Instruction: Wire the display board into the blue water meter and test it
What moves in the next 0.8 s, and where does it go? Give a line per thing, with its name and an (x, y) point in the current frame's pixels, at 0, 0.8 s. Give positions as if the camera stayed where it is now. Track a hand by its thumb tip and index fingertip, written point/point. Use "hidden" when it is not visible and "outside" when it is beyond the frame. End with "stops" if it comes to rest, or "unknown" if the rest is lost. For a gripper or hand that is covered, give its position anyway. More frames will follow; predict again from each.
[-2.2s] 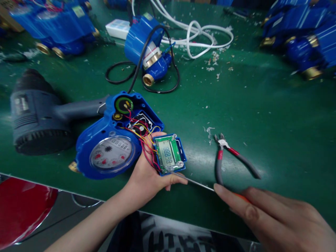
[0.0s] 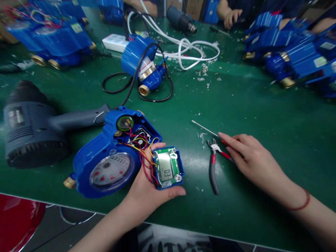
right hand: (229, 147)/(221, 134) (173, 186)/(175, 189)

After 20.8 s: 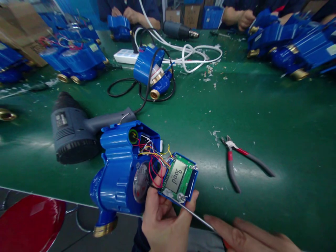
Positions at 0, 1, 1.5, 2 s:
left hand: (191, 189)/(161, 172) (191, 187)/(167, 173) (192, 187)/(166, 178) (191, 190)/(165, 177)

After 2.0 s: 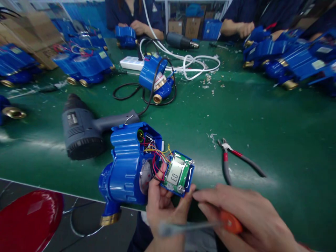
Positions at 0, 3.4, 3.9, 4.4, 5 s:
orange-handled screwdriver: (218, 223) hidden hidden (208, 214) (225, 215)
left hand: (189, 186)/(166, 173) (186, 182)/(164, 164) stops

